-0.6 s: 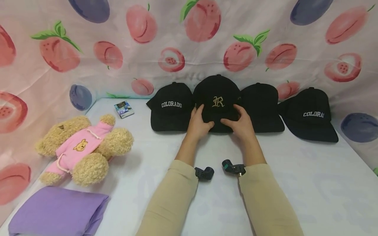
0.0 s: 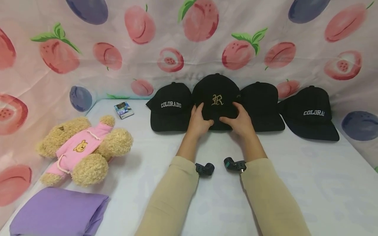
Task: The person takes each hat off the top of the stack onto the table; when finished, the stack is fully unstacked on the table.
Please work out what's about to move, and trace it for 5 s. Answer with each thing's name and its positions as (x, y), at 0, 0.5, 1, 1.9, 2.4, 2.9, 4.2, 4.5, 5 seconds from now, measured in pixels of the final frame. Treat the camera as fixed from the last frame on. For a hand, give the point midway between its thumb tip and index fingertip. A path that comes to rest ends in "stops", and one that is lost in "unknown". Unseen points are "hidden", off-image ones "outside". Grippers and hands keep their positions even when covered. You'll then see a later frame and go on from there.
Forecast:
left hand: (208, 111) (208, 111) (207, 110) (196, 103) (182, 98) (171, 103) (156, 114) stops
right hand: (228, 109) (229, 109) (230, 109) (219, 102) (209, 101) (198, 104) (182, 114) (181, 114) unknown

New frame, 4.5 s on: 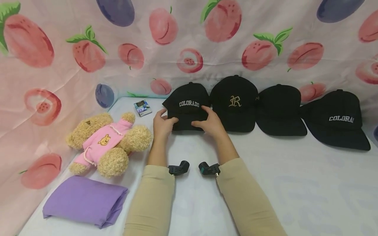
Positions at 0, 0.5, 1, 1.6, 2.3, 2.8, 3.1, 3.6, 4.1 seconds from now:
black Colorado cap: (189, 106) (189, 106) (188, 106) (185, 102) (184, 97) (188, 100) (189, 102) stops

